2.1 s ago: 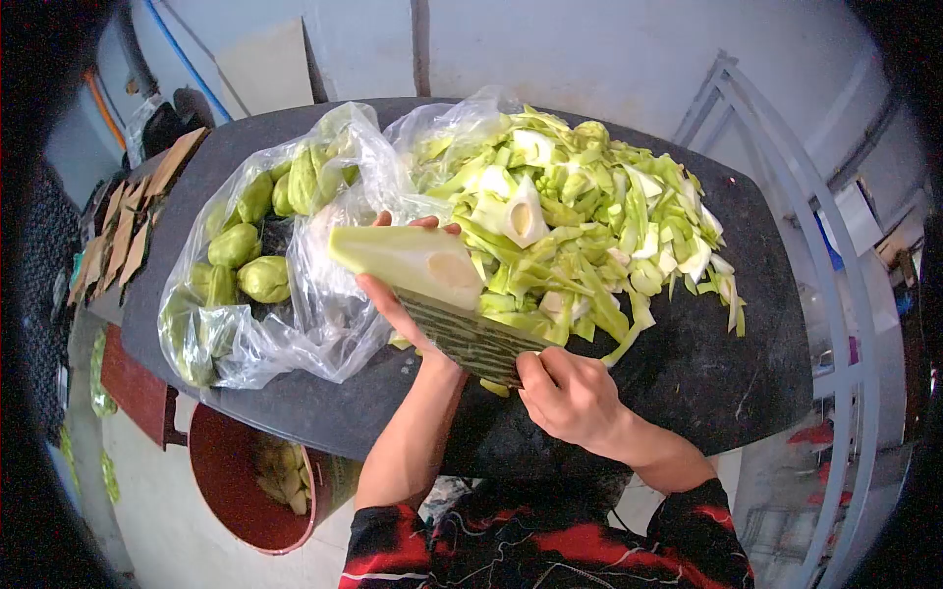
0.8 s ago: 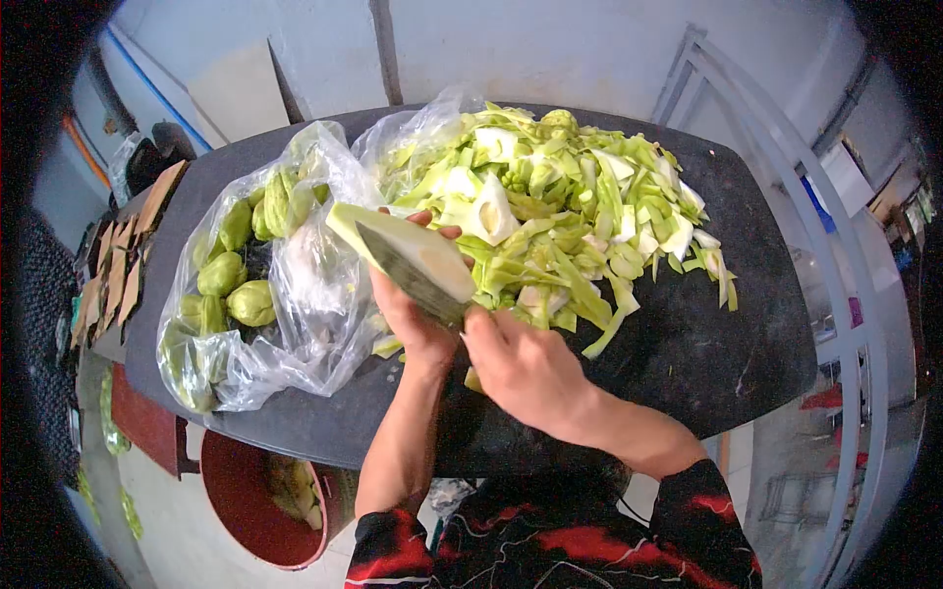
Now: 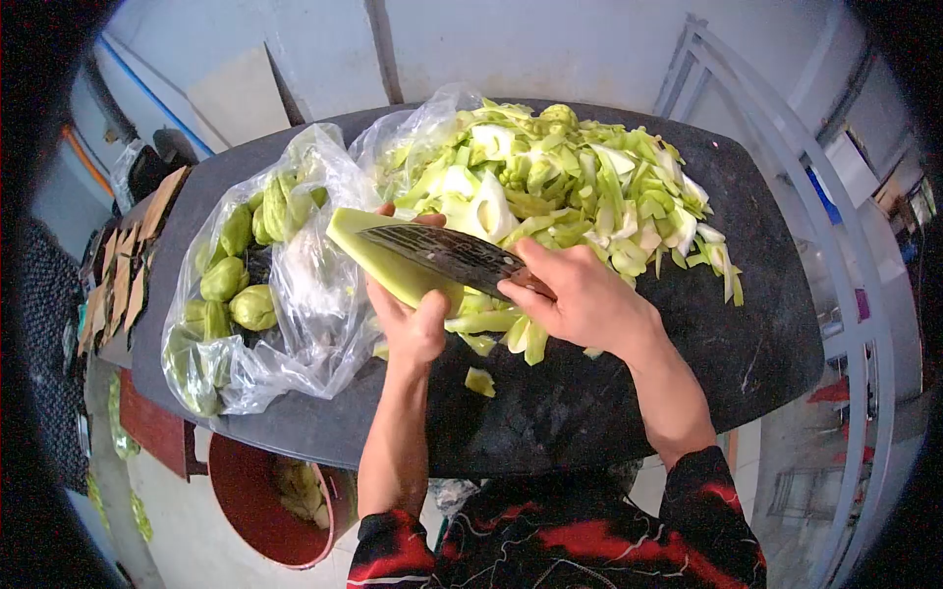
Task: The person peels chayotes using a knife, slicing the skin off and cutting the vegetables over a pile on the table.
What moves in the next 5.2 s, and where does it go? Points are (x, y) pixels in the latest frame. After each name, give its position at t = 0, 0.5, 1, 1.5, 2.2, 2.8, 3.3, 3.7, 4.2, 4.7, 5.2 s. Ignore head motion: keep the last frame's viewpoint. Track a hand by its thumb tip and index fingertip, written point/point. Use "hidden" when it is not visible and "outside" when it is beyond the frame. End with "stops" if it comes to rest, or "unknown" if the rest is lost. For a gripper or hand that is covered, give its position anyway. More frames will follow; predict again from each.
cleaver with dark patterned blade: (446, 255) (475, 234) (466, 266) (421, 296) (454, 225) (422, 284) (418, 281) (440, 247) (498, 200) (557, 207) (625, 248)
peeled chayote half: (392, 262) (423, 259) (385, 247) (379, 246) (425, 250) (393, 247) (403, 249) (409, 259) (437, 257) (257, 321) (316, 496)
left hand: (441, 288)/(386, 210) (443, 288)/(435, 222) (356, 250)/(354, 211) (343, 264)/(344, 213) (388, 230)/(420, 219) (349, 261)/(362, 216) (382, 259)/(375, 218) (395, 255)/(403, 215) (402, 239)/(436, 211) (204, 333)/(236, 280) (306, 486)/(315, 495)
right hand: (503, 293)/(515, 269) (527, 264)/(542, 242) (520, 311)/(518, 288) (496, 347)/(487, 314) (502, 282)/(506, 266) (489, 331)/(488, 303) (490, 332)/(480, 301) (484, 300)/(491, 279) (533, 247)/(553, 237) (593, 251)/(610, 241) (654, 287)/(662, 273)

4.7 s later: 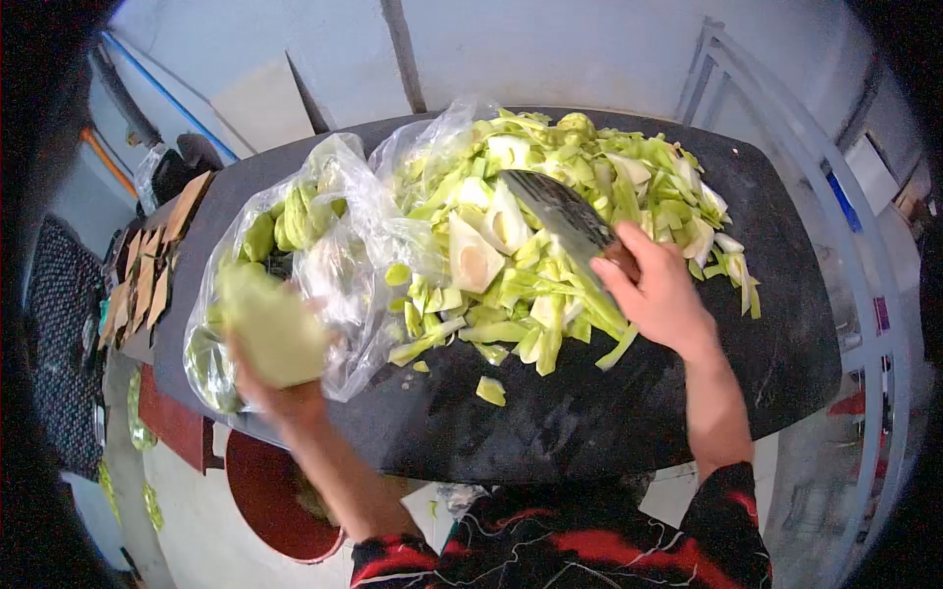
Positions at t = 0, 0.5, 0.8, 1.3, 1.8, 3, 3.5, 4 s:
cleaver with dark patterned blade: (564, 221) (635, 261) (639, 263) (640, 272) (658, 239) (547, 284) (590, 238) (492, 346)
peeled chayote half: (274, 327) (329, 494) hidden hidden hidden hidden hidden hidden
whole green chayote: (276, 311) (276, 311) (276, 311) (284, 308) (248, 247) (492, 281) (494, 307) (497, 285)
left hand: (223, 337)/(256, 288) (320, 484)/(328, 493) (228, 450)/(218, 445) (284, 332)/(294, 288) (222, 242)/(239, 222) (524, 306)/(500, 258) (488, 307)/(512, 273) (516, 301)/(474, 254)
right hand: (600, 265)/(618, 255) (663, 302)/(673, 287) (661, 304)/(673, 292) (664, 311)/(672, 298) (662, 292)/(680, 285) (580, 300)/(589, 295) (621, 283)/(636, 276) (553, 357)/(572, 357)

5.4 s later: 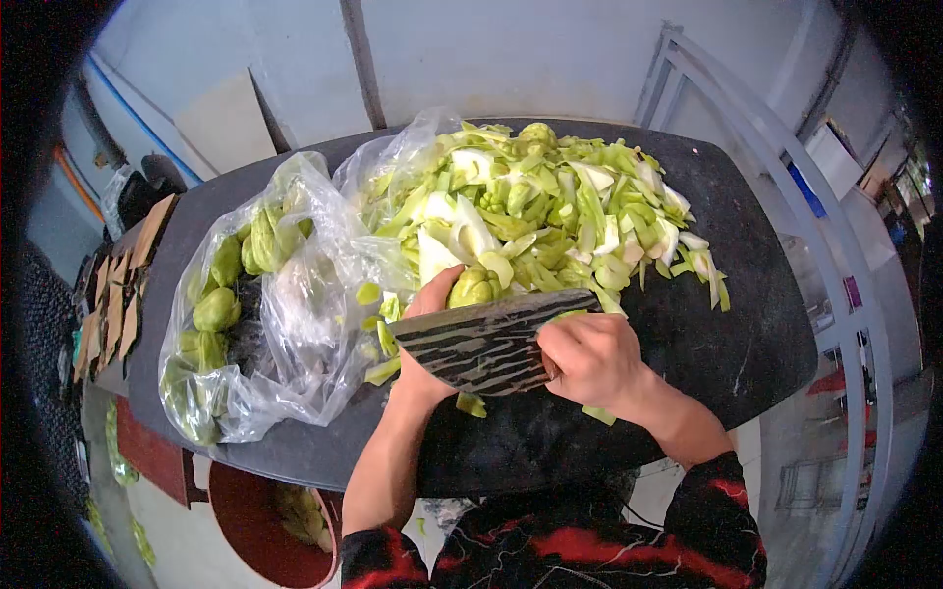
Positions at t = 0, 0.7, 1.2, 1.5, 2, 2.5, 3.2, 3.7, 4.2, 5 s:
cleaver with dark patterned blade: hidden (497, 332) (434, 384) (499, 325) (515, 304) (506, 310) (458, 373) (487, 344) (514, 298) (480, 350)
whole green chayote: (473, 294) (436, 298) (444, 308) (437, 305) (453, 316) (455, 333) (455, 304) (454, 303) (442, 308) (460, 296)
left hand: (493, 330)/(455, 268) (397, 282)/(441, 267) (408, 288)/(453, 274) (402, 283)/(438, 269) (415, 290)/(454, 274) (425, 292)/(454, 276) (412, 290)/(466, 281) (412, 297)/(456, 285) (395, 292)/(445, 276) (409, 299)/(461, 290)

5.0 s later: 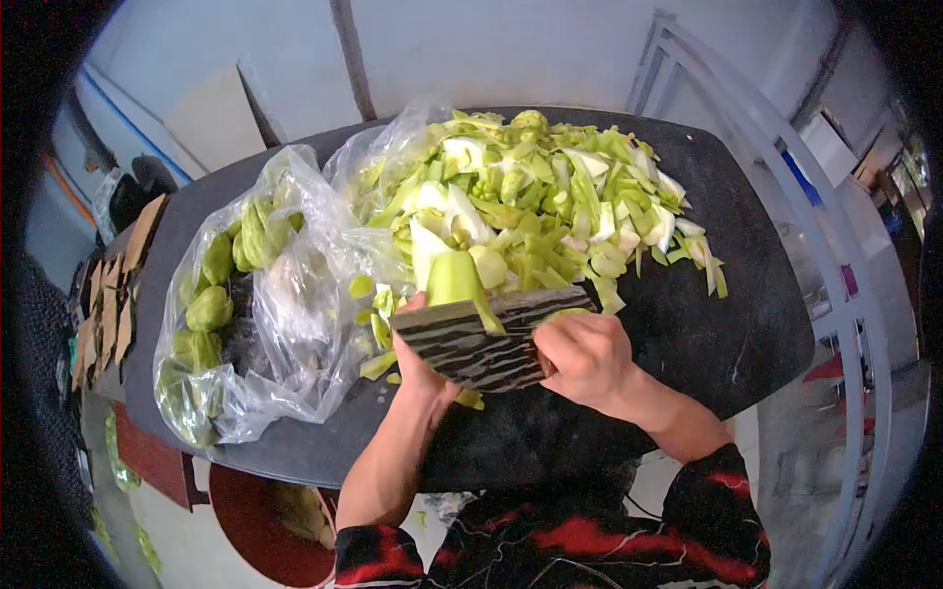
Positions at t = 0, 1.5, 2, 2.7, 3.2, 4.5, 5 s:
cleaver with dark patterned blade: (476, 342) (493, 295) (503, 278) (448, 369) (473, 333) (490, 319) (450, 382)
whole green chayote: (454, 287) (447, 314) (440, 308) (428, 304) (425, 287) (429, 310) (437, 308)
left hand: (403, 291)/(455, 280) (406, 300)/(453, 281) (389, 296)/(451, 271) (374, 285)/(440, 275) (378, 283)/(440, 270) (384, 290)/(438, 270) (387, 288)/(453, 280)
right hand: (539, 346)/(553, 342) (529, 322)/(546, 314) (541, 303)/(553, 296) (517, 371)/(533, 366) (536, 345)/(545, 344) (545, 335)/(556, 332) (516, 365)/(529, 365)

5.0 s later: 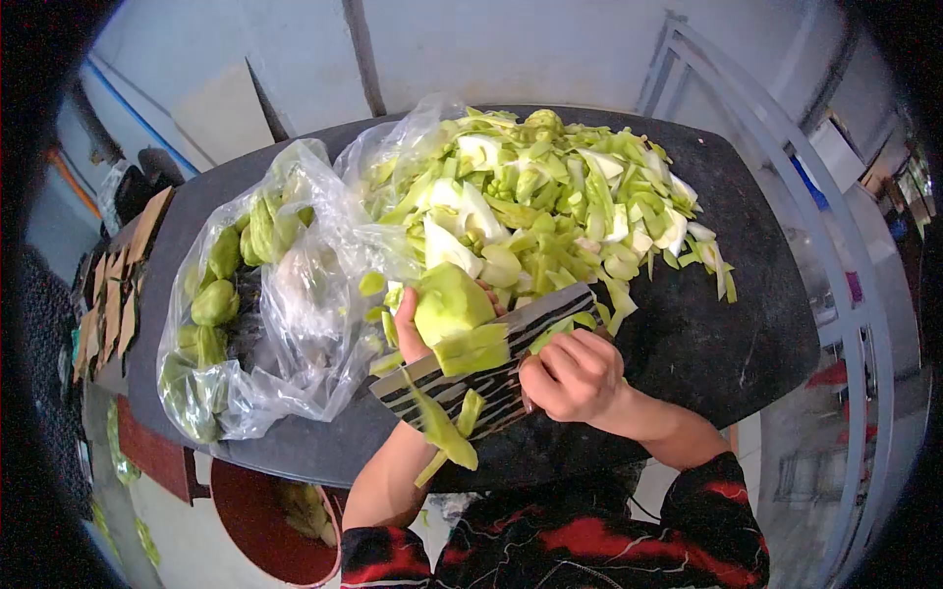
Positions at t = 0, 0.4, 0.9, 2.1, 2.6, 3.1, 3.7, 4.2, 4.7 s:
cleaver with dark patterned blade: (464, 383) (497, 323) (511, 301) (511, 309) (534, 265) (483, 342) (501, 311) (501, 323) (496, 318)
whole green chayote: (452, 308) (431, 305) (444, 310) (443, 311) (445, 309) (446, 299) (450, 309) (435, 293) (436, 295)
left hand: (402, 286)/(470, 279) (386, 284)/(444, 267) (390, 294)/(446, 260) (399, 292)/(443, 268) (404, 288)/(450, 256) (408, 286)/(466, 272) (411, 297)/(458, 270) (399, 278)/(446, 264) (401, 282)/(445, 268)
right hand: (531, 367)/(545, 367) (551, 350)/(562, 338) (550, 324)/(562, 314) (558, 329)/(570, 324) (575, 301)/(587, 293) (540, 354)/(560, 352) (548, 339)/(570, 324) (554, 338)/(569, 335) (550, 334)/(558, 331)

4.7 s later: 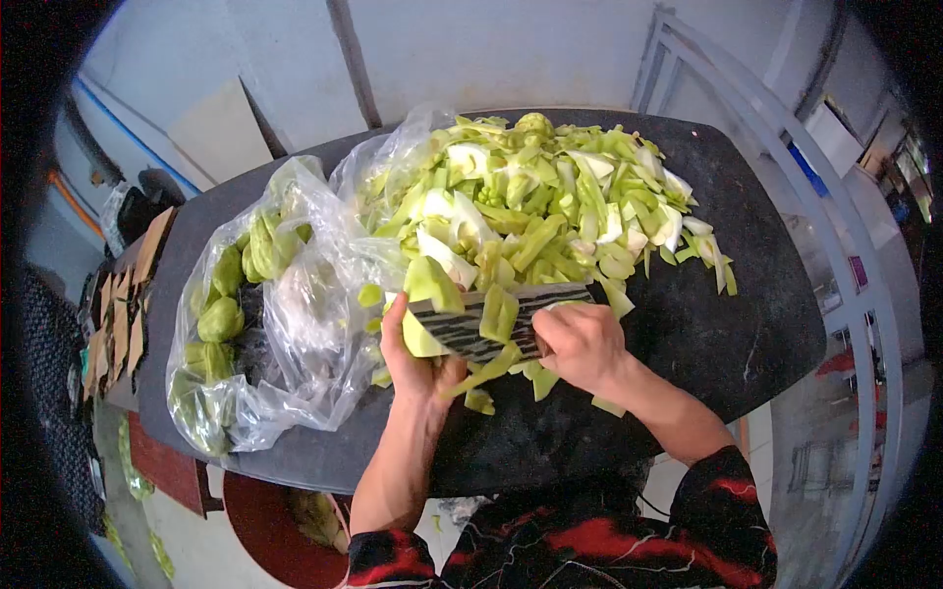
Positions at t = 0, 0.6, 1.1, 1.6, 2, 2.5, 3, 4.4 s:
cleaver with dark patterned blade: (489, 324) (510, 273) (477, 359) (491, 328) (510, 306) (505, 309) (473, 369) (476, 367)
whole green chayote: (429, 305) (449, 318) (425, 307) (427, 311) (442, 319) (428, 311) (435, 315) (439, 311)
left hand: (393, 294)/(437, 278) (411, 305)/(456, 281) (376, 296)/(439, 279) (395, 298)/(439, 276) (403, 307)/(447, 279) (380, 295)/(431, 267) (389, 301)/(440, 277) (393, 298)/(447, 275)
right hand: (543, 338)/(551, 335) (551, 309)/(565, 299) (541, 356)/(550, 350) (545, 339)/(556, 338) (558, 330)/(569, 321) (553, 330)/(571, 324) (535, 363)/(545, 360) (540, 364)/(553, 359)

